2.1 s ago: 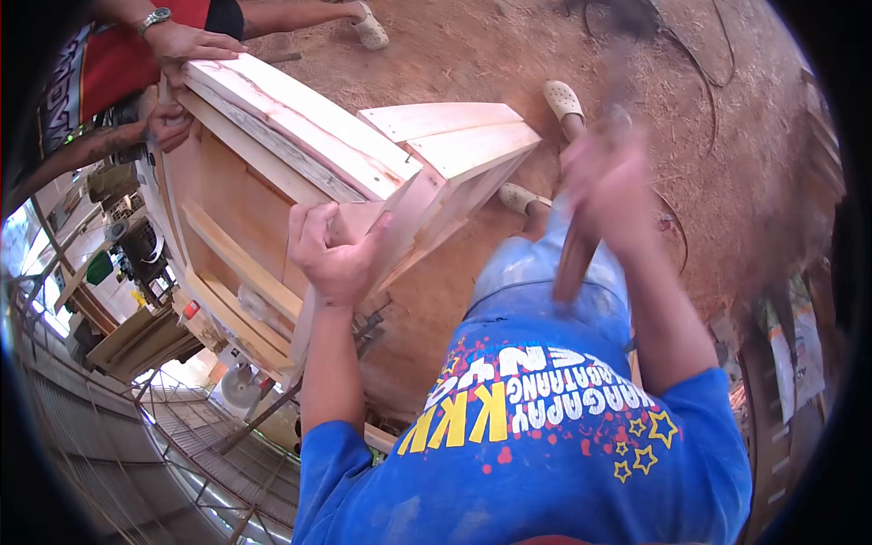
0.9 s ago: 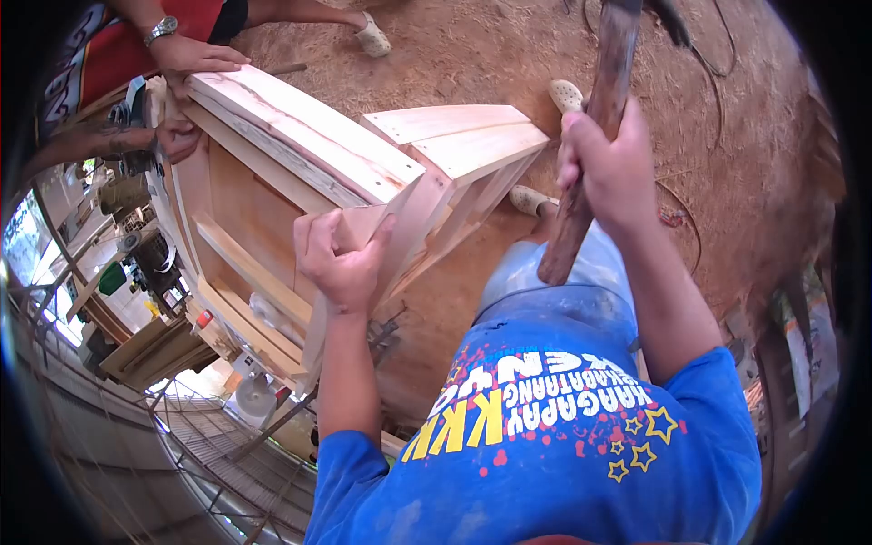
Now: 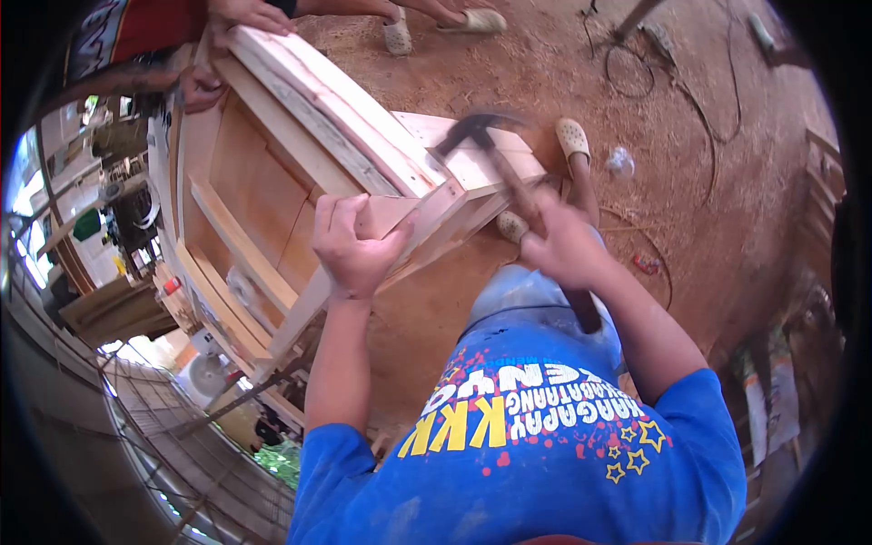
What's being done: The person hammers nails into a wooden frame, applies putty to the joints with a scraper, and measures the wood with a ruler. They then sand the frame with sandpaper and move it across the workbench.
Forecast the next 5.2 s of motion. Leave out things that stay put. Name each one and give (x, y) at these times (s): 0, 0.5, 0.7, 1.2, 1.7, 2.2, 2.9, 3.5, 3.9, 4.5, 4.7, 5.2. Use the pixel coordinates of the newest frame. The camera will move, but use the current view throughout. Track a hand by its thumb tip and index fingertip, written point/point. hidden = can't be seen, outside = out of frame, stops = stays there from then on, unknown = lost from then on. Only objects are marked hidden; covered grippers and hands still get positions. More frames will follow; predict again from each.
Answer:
claw hammer with wooden handle: (518, 193) (593, 151) (579, 102) (575, 155) (552, 110) outside outside outside outside outside outside outside
steel nail: hidden hidden hidden hidden hidden (157, 26) (200, 33) (193, 31) (194, 34) (194, 31) (194, 32) hidden
left hand: (407, 214)/(366, 198) (418, 221)/(381, 188) (423, 228)/(397, 201) (428, 340)/(438, 316) (229, 263)/(236, 245) (160, 26)/(163, 24) (202, 28)/(206, 32) (195, 26)/(199, 30) (196, 30)/(198, 35) (195, 31)/(193, 31) (194, 31)/(193, 32) (192, 36)/(195, 39)
right hand: (530, 209)/(538, 179) (594, 191)/(597, 173) (592, 147)/(590, 125) (581, 206)/(591, 182) (565, 164)/(570, 145) outside outside (306, 2)/outside (293, 10)/(298, 3) (298, 12)/(302, 2) (302, 10)/(307, 4) outside

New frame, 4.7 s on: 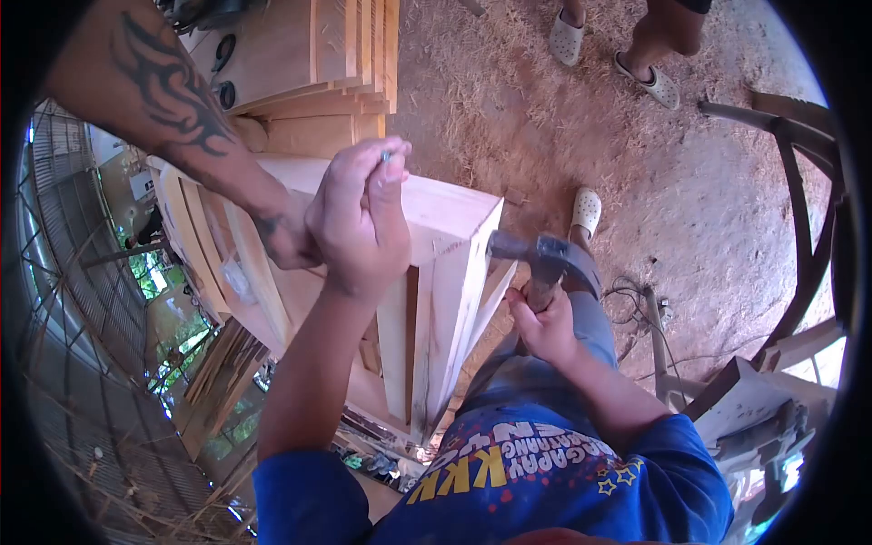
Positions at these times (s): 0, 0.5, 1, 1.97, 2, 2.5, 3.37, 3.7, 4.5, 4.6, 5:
claw hammer with wooden handle: (542, 286) (623, 355) (604, 400) (553, 338) (582, 343) (545, 277) (591, 225) (608, 272) (622, 336) (640, 344) (635, 341)
steel nail: (386, 157) hidden hidden hidden hidden hidden (349, 157) (549, 210) (524, 203) (523, 204) (514, 206)
left hand: (389, 163)/(384, 145) (375, 172)/(374, 152) (352, 179)/(351, 162) (348, 176)/(344, 157) (348, 177)/(345, 158) (345, 167)/(339, 147) (361, 162)/(358, 145) (549, 229)/(545, 209) (529, 226)/(526, 205) (528, 224)/(529, 204) (518, 217)/(521, 202)
right hand: (513, 293)/(521, 305) (613, 366)/(596, 340) (634, 391)/(600, 386) (530, 357)/(540, 342) (547, 359)/(556, 348) (531, 296)/(543, 276) (577, 231)/(583, 230) (587, 289)/(592, 279) (589, 363)/(595, 347) (603, 364)/(608, 348) (596, 353)/(603, 336)

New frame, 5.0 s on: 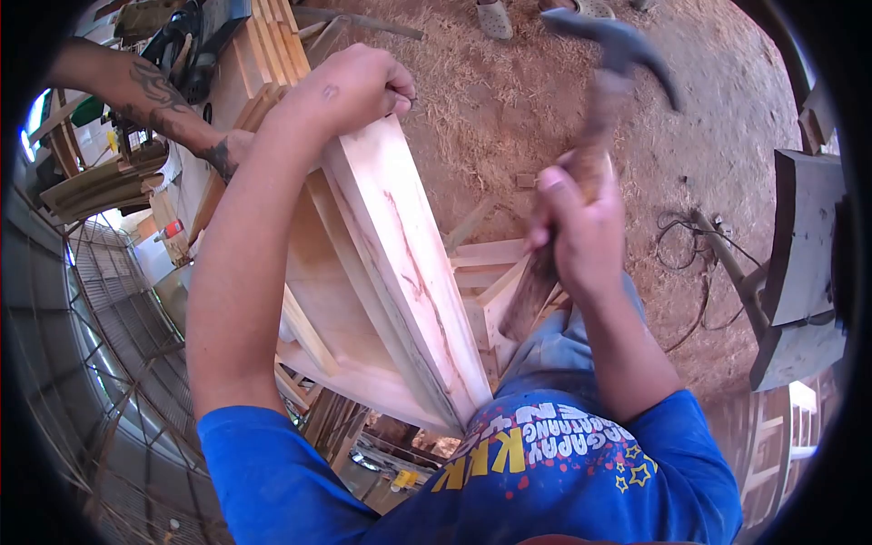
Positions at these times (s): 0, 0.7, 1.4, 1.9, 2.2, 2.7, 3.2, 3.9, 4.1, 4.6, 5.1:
claw hammer with wooden handle: (591, 143) (501, 184) (626, 176) (460, 192) (666, 155) (523, 157) (471, 185) (480, 174) (506, 148) (511, 92) (480, 107)
steel nail: (406, 104) (384, 117) (384, 117) (384, 117) (384, 117) (384, 117) (384, 117) (384, 117) (384, 117) hidden hidden
left hand: (396, 100)/(399, 92) (322, 195)/(311, 126) (332, 162)/(309, 130) (334, 158)/(308, 129) (330, 160)/(309, 131) (327, 157)/(306, 129) (328, 152)/(307, 123) (333, 154)/(307, 129) (336, 155)/(308, 135) (311, 156)/(311, 135) (309, 167)/(304, 132)
right hand: (545, 174)/(556, 164) (515, 197)/(525, 187) (590, 157)/(584, 148) (445, 234)/(455, 230) (647, 127)/(641, 135) (490, 185)/(503, 184) (461, 214)/(471, 201) (472, 212)/(482, 204) (497, 180)/(510, 179) (485, 115)/(501, 124) (450, 137)/(468, 145)

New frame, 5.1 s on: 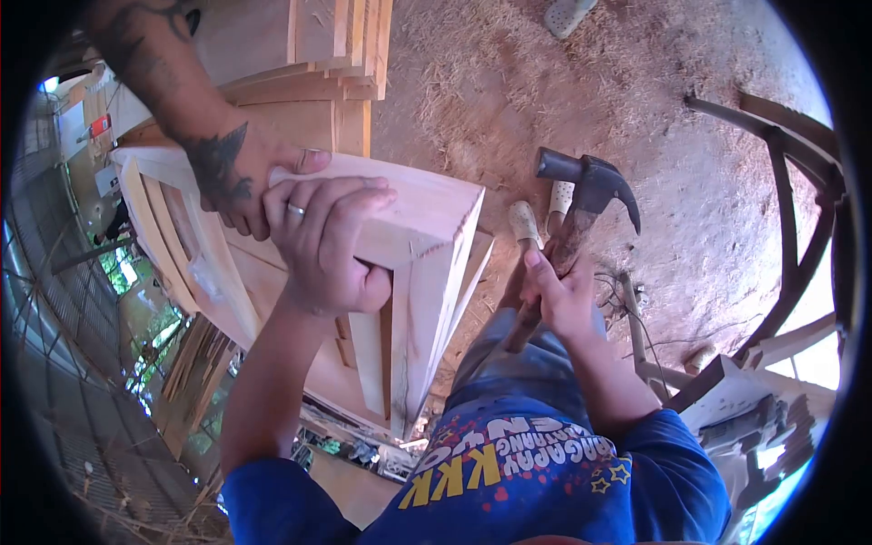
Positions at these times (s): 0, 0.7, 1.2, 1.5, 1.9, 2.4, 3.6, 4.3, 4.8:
claw hammer with wooden handle: (571, 240) (505, 324) (491, 361) (600, 378) (611, 379) (595, 374) (618, 354) (601, 373) (561, 416)
left hand: (370, 246)/(384, 198) (372, 249)/(384, 200) (372, 255)/(368, 212) (278, 344)/(221, 328) (372, 405)/(357, 380) (313, 388)/(309, 387) (210, 262)/(214, 259) (196, 290)/(193, 285) (211, 350)/(211, 344)
right hand: (529, 252)/(537, 263) (473, 330)/(480, 319) (464, 366)/(471, 361) (579, 384)/(591, 384) (601, 395)/(614, 388) (590, 393)/(601, 387) (602, 373)/(619, 369) (591, 396)/(607, 380) (552, 419)/(561, 400)

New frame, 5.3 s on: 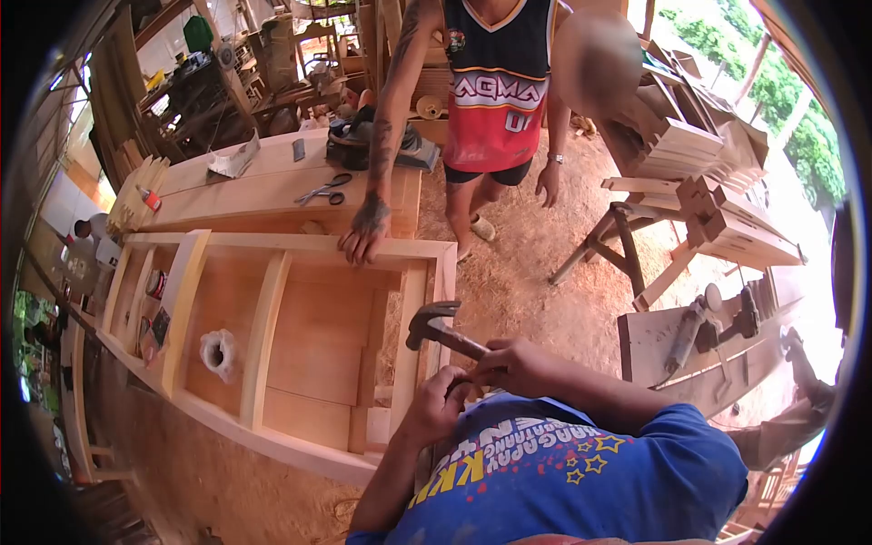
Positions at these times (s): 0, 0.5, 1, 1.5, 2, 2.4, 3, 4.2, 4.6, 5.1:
claw hammer with wooden handle: (471, 349) (473, 300) (492, 219) (525, 232) (499, 225) (490, 220) (490, 183) (477, 210) (480, 214) (471, 209)
steel nail: (456, 383) (450, 338) (467, 220) (447, 232) stops
steel nail: hidden (450, 348) (462, 234) hidden hidden hidden hidden hidden hidden hidden
left hand: (466, 385)/(467, 380) (462, 335)/(461, 337) (463, 222)/(468, 227) (446, 231)/(440, 237) (448, 229)/(441, 241) (449, 228)/(442, 240) (447, 232)/(438, 242) (398, 257)/(392, 267) (417, 285)/(414, 308) (416, 283)/(413, 306)
right hand: (481, 382)/(476, 378) (487, 330)/(486, 327) (496, 238)/(488, 224) (520, 237)/(524, 236) (498, 230)/(501, 231) (490, 225)/(494, 224) (481, 191)/(485, 191) (490, 211)/(487, 206) (491, 214)/(490, 212) (482, 205)/(480, 203)

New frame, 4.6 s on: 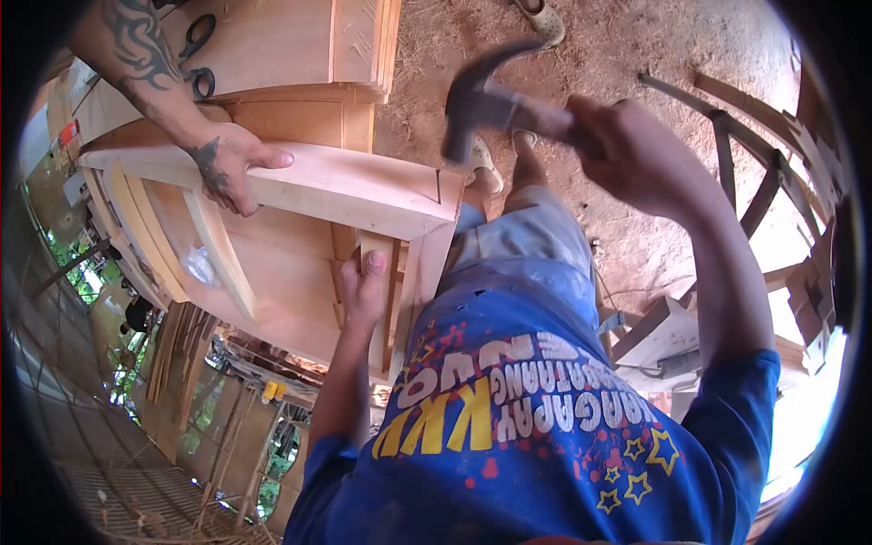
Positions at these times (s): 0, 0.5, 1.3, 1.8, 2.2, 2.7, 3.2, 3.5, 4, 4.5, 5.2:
claw hammer with wooden handle: (552, 123) (527, 113) (542, 143) (589, 67) (576, 87) (626, 70) (599, 133) (603, 127) (572, 151) (587, 154) (586, 169)
left hand: (381, 249)/(382, 260) (377, 252)/(382, 251) (380, 253)/(383, 253) (380, 256)/(382, 255) (380, 255)/(382, 255) (378, 254)/(381, 253) (377, 255)/(379, 255) (377, 256)/(381, 256) (377, 256)/(380, 256) (337, 263)/(328, 254) (436, 158)/(431, 146)
right hand: (577, 147)/(579, 130) (564, 121)/(561, 102) (575, 152)/(569, 143) (584, 97)/(595, 88) (576, 121)/(583, 107) (588, 77)/(596, 82) (556, 173)/(573, 168) (569, 155)/(583, 142) (549, 200)/(556, 183) (586, 182)/(597, 168) (585, 189)/(597, 182)

